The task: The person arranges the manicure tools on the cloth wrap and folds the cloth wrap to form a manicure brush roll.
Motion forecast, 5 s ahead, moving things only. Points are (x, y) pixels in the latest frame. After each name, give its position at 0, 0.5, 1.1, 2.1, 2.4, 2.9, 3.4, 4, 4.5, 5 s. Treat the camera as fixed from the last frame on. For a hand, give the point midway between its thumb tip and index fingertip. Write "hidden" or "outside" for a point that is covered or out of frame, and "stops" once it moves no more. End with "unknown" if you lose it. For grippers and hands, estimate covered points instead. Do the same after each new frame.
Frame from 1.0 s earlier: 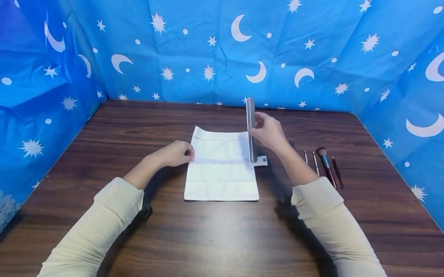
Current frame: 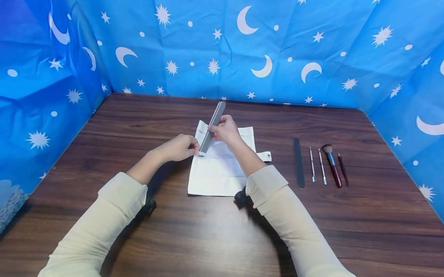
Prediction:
thick gray nail buffer: (212, 129) (205, 143) (205, 142) (202, 153) (203, 154) (209, 155) stops
black nail file: (299, 162) (299, 162) (299, 162) (299, 162) (299, 162) (299, 162) (299, 162) (302, 159) (304, 157) (284, 134)
left hand: (201, 153) (201, 151) (202, 149) (200, 152) (198, 154) (213, 155) stops
right hand: (217, 123) (208, 137) (209, 134) (208, 148) (209, 149) (279, 130) (303, 151) (303, 152) (305, 149) (290, 127)

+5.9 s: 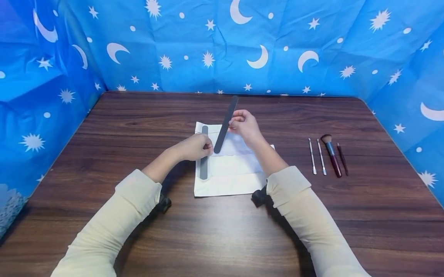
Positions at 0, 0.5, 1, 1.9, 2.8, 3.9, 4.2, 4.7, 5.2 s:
black nail file: (225, 125) (223, 133) (221, 145) (219, 150) (218, 157) stops
thin silver cuticle tool: (312, 156) (312, 156) (312, 156) (312, 156) (312, 156) (314, 153) (300, 138) (263, 123) (237, 129)
left hand: (214, 153) (214, 152) (214, 152) (214, 152) (228, 156) stops
right hand: (235, 119) (229, 127) (228, 137) (226, 144) (312, 133) (312, 146) (300, 131) (265, 119) (243, 124)

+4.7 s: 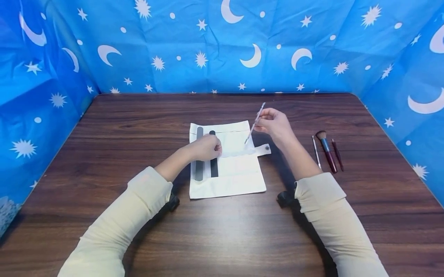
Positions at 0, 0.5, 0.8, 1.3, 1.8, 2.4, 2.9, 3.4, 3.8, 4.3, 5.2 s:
thin silver cuticle tool: (255, 123) (231, 129) (228, 132) (225, 146) (225, 147) (225, 161) stops
silver cuticle pusher: (316, 153) (316, 153) (316, 153) (316, 153) (316, 153) (316, 153) (316, 153) (316, 153) (314, 154) (313, 152) (267, 119)
left hand: (223, 155) (222, 154) (222, 154) (221, 153) (222, 153) (220, 154) (228, 151) (230, 156) (232, 156) (232, 155) (234, 153)
right hand: (259, 118) (237, 123) (234, 127) (229, 140) (229, 136) (234, 141) (296, 124) (319, 141) (317, 150) (315, 147) (271, 116)

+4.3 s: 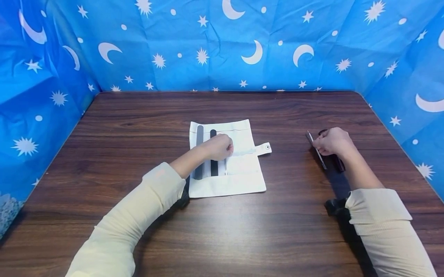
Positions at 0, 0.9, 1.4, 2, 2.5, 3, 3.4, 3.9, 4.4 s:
silver cuticle pusher: (316, 150) (269, 117) (241, 126) (236, 143) (236, 143) (238, 148) (238, 152) (239, 158) (239, 158)
left hand: (233, 153) (236, 152) (235, 151) (235, 150) (235, 150) (235, 150) (236, 149) (244, 150) (246, 153)
right hand: (317, 145) (273, 113) (246, 121) (240, 138) (239, 137) (241, 138) (241, 145) (284, 115) (333, 128)

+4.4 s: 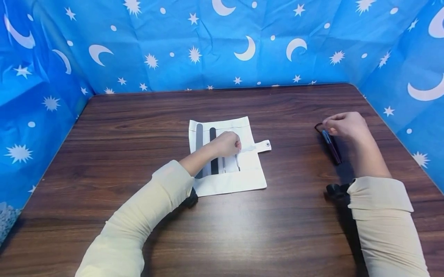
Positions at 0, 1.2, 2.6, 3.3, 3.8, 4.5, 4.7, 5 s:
makeup brush with red handle: (329, 143) (306, 113) (243, 132) (242, 146) stops
left hand: (242, 151) (241, 149) (238, 147) (238, 146) (239, 145) (240, 144) (242, 142) (251, 144)
right hand: (328, 122) (310, 107) (248, 126) (248, 139) (248, 141) (313, 119) unknown

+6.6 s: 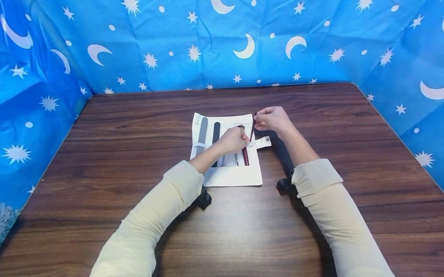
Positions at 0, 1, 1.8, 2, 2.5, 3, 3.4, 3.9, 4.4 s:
white cloth wrap: (225, 149) (225, 149) (225, 148) (225, 149) (225, 149) (224, 153) (231, 151) (236, 147) (236, 144)
slim dark red cuticle trimmer: (253, 128) (251, 139) (251, 149) stops
left hand: (250, 143) (250, 143) (248, 141) (248, 137) (205, 111) (196, 119) (189, 138) (197, 170) (191, 164)
right hand: (259, 118) (253, 127) (255, 134) (262, 127) (272, 165) (266, 179) (278, 140) (267, 115) (263, 141)

